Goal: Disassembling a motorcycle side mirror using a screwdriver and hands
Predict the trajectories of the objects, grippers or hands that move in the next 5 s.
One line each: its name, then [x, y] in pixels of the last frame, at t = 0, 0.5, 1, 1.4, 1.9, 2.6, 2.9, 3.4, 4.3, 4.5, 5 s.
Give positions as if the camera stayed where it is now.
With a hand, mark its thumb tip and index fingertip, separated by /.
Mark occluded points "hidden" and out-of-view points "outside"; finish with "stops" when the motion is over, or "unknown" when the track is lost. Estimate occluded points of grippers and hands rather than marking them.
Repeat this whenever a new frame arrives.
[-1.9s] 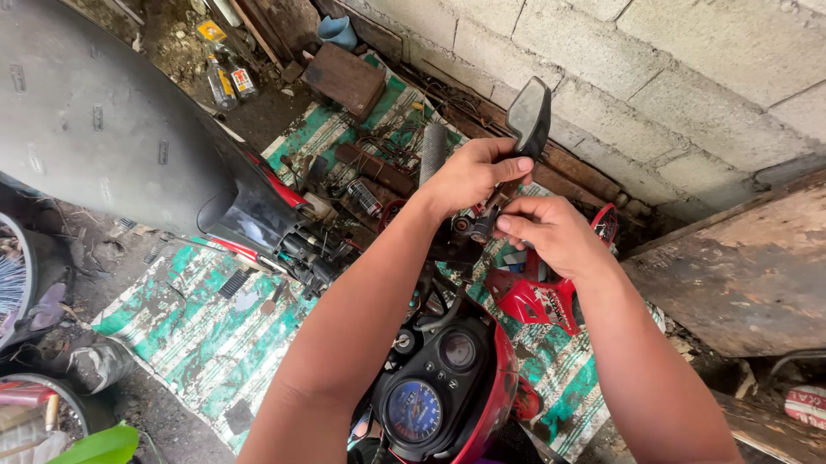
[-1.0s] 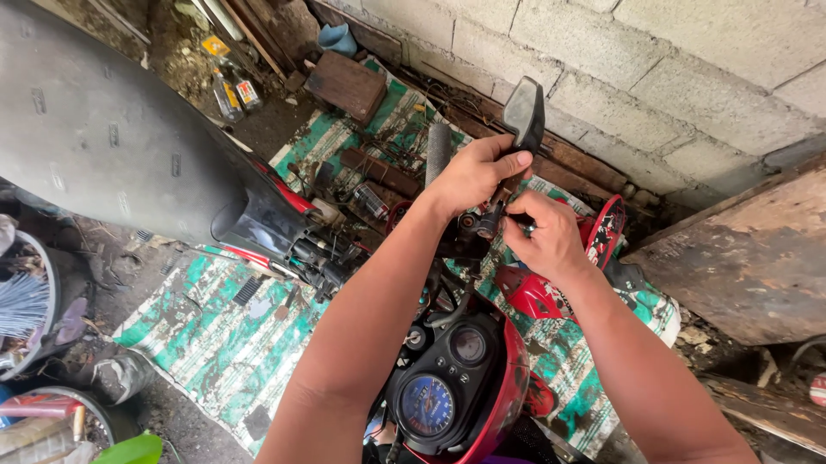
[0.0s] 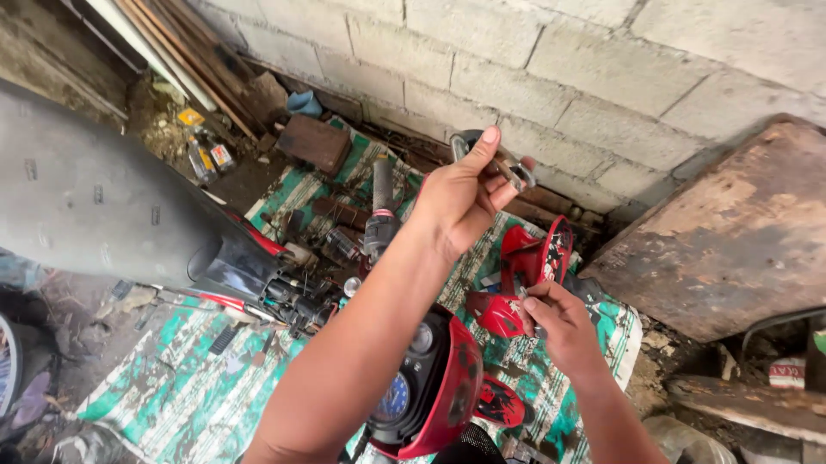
black side mirror with metal stem: [490, 155] [585, 378] outside outside outside outside outside outside outside outside outside
small metal bolt: [521, 293] outside outside outside outside outside outside hidden hidden hidden hidden
metal screwdriver bit socket: [529, 378] outside hidden hidden hidden hidden hidden hidden hidden hidden hidden
left hand: [496, 128]/[502, 152] [576, 359]/[583, 381] outside outside outside outside outside outside outside outside outside
right hand: [528, 302]/[524, 299] outside outside outside outside outside outside outside outside outside outside

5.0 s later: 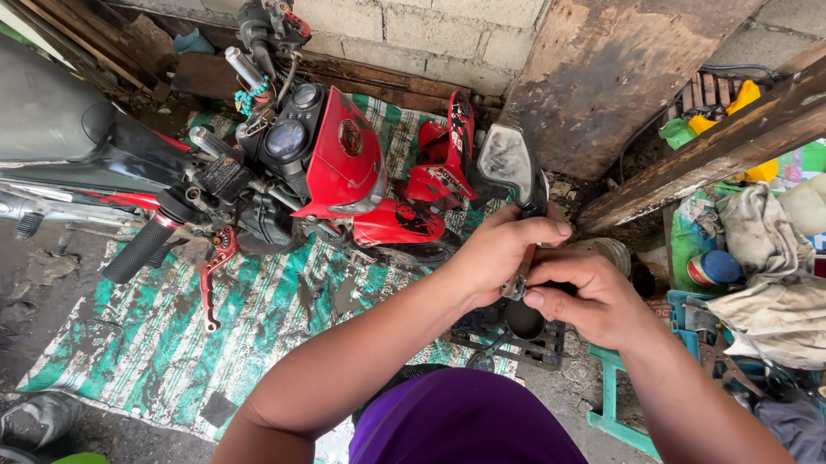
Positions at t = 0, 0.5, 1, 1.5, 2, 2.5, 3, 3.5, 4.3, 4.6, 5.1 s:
black side mirror with metal stem: [520, 187] [510, 189] [512, 191] [522, 191] [564, 185] [529, 182] [515, 178] [513, 169] [521, 178] [518, 181] [524, 191]
small metal bolt: hidden hidden [518, 292] [515, 295] [547, 337] [533, 289] [522, 283] hidden hidden hidden hidden
left hand: [574, 230]/[565, 230] [563, 234]/[551, 230] [547, 228]/[540, 223] [546, 233]/[538, 238] [605, 243]/[633, 259] [567, 204]/[581, 232] [556, 191]/[563, 221] [568, 193]/[566, 223] [569, 201]/[568, 232] [566, 200]/[568, 230] [571, 206]/[547, 249]
right hand: [528, 296]/[522, 299] [536, 298]/[526, 287] [532, 309]/[533, 292] [514, 302]/[516, 291] [556, 345]/[553, 323] [548, 300]/[539, 303] [545, 278]/[527, 280] [545, 288]/[534, 281] [564, 272]/[546, 278] [560, 287]/[535, 285] [559, 291]/[535, 294]

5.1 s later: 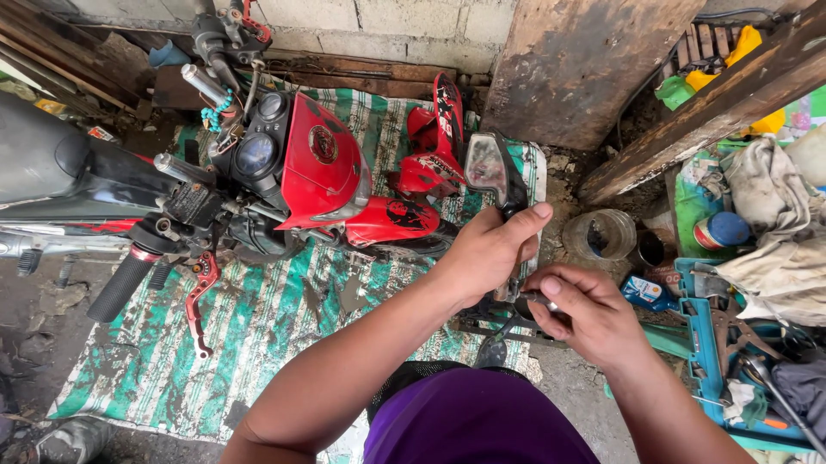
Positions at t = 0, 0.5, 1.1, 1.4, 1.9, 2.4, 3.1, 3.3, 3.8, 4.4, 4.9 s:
black side mirror with metal stem: [502, 184] [497, 187] [505, 190] [507, 192] [514, 196] [525, 212] [561, 185] [610, 183] [616, 171] [583, 250] [626, 313]
metal screwdriver bit socket: [545, 302] [526, 298] [528, 302] [528, 304] [539, 310] [528, 314] [557, 364] [567, 380] [594, 426] hidden hidden
left hand: [553, 196]/[532, 243] [549, 200]/[528, 248] [559, 205]/[538, 253] [561, 209]/[539, 257] [561, 216]/[539, 259] [562, 226]/[536, 259] [565, 205]/[548, 229] [601, 187]/[586, 219] [621, 189]/[601, 213] [599, 303]/[598, 294] [646, 351]/[624, 352]
right hand: [550, 285]/[526, 290] [537, 294]/[519, 303] [539, 294]/[525, 316] [534, 302]/[525, 317] [530, 319]/[528, 313] [541, 312]/[527, 336] [541, 425]/[514, 398] [544, 447]/[520, 429] [581, 438]/[563, 430] [623, 398]/[620, 389] [716, 387]/[722, 385]

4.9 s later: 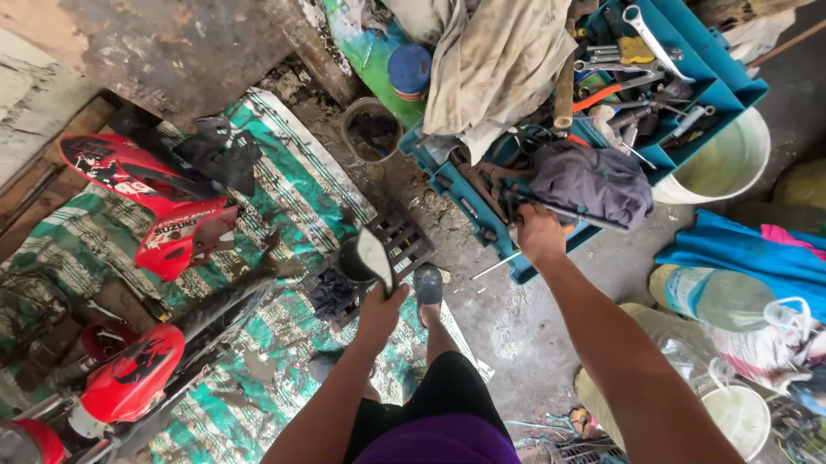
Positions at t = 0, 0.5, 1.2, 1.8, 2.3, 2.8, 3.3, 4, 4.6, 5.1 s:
black side mirror with metal stem: [376, 262] [442, 205] [356, 205] [109, 381] outside outside outside outside outside outside
green and gray cloth: [517, 243] [522, 231] [400, 264] outside outside [79, 387] outside [243, 434] [241, 437] [245, 462]
left hand: [412, 285]/[405, 293] [450, 196]/[465, 196] [385, 232]/[406, 236] [18, 384]/[128, 349] outside outside outside outside outside [57, 372]/[121, 354]
right hand: [517, 223]/[521, 214] [519, 245]/[538, 230] [400, 263]/[414, 258] [180, 454]/[174, 416] outside outside/[4, 373] outside [179, 447]/[167, 422] outside outside

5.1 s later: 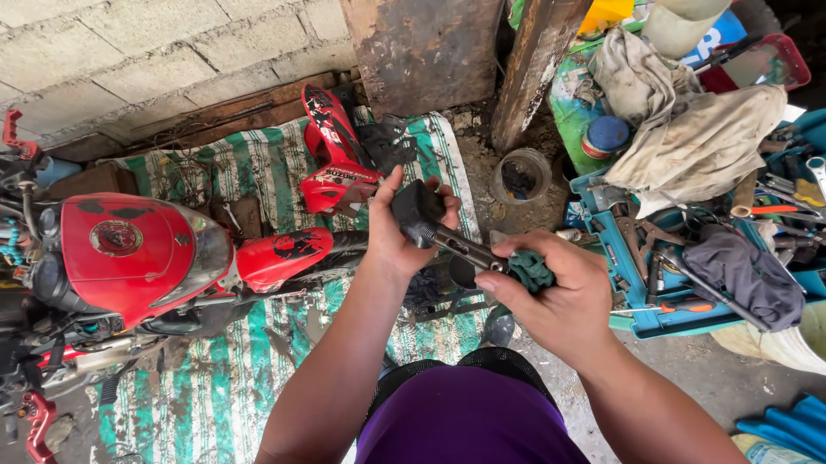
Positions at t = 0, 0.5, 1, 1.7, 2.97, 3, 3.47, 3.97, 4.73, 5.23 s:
black side mirror with metal stem: [430, 224] [486, 272] [510, 299] [457, 354] [531, 314] [547, 314] [645, 323] [654, 316] [635, 335] [659, 335]
green and gray cloth: [527, 271] [544, 289] [703, 260] [791, 233] stops
dark gray-purple rag: [745, 275] [745, 275] [745, 275] [745, 275] [745, 275] [745, 275] [715, 264] [781, 263] outside [819, 193]
left hand: [401, 170]/[437, 181] [498, 287]/[500, 262] [520, 265]/[525, 272] [467, 367]/[454, 351] [549, 328]/[547, 314] [559, 329]/[556, 314] [655, 334]/[643, 328] [669, 325]/[655, 319] [652, 345]/[635, 336] [674, 344]/[662, 333]
right hand: [481, 273]/[502, 249] [539, 265]/[541, 261] [701, 259]/[718, 254] [554, 344]/[554, 338] [563, 316]/[560, 299] [574, 317]/[571, 299] [710, 310]/[722, 277] outside outside unknown

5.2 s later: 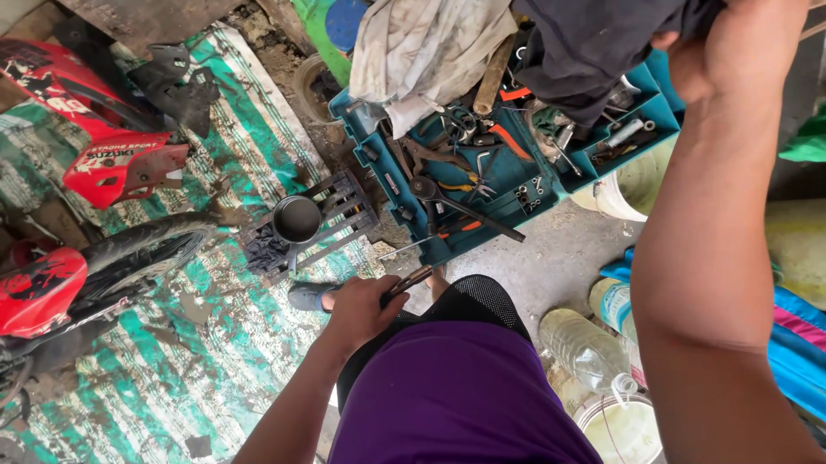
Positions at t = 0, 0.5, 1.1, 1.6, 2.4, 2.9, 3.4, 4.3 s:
black side mirror with metal stem: [394, 290] [390, 297] [317, 331] [183, 352] outside [71, 445] [102, 421] [325, 279]
dark gray-purple rag: [556, 66] [476, 34] stops
dark hex key: hidden hidden hidden [537, 163] [322, 281] [189, 341] [216, 336] hidden
left hand: [405, 298]/[402, 283] [398, 301]/[389, 305] [343, 328]/[332, 321] [221, 363]/[222, 345] outside/[28, 447] [99, 463]/[113, 436] [126, 446]/[147, 417] [338, 278]/[343, 295]

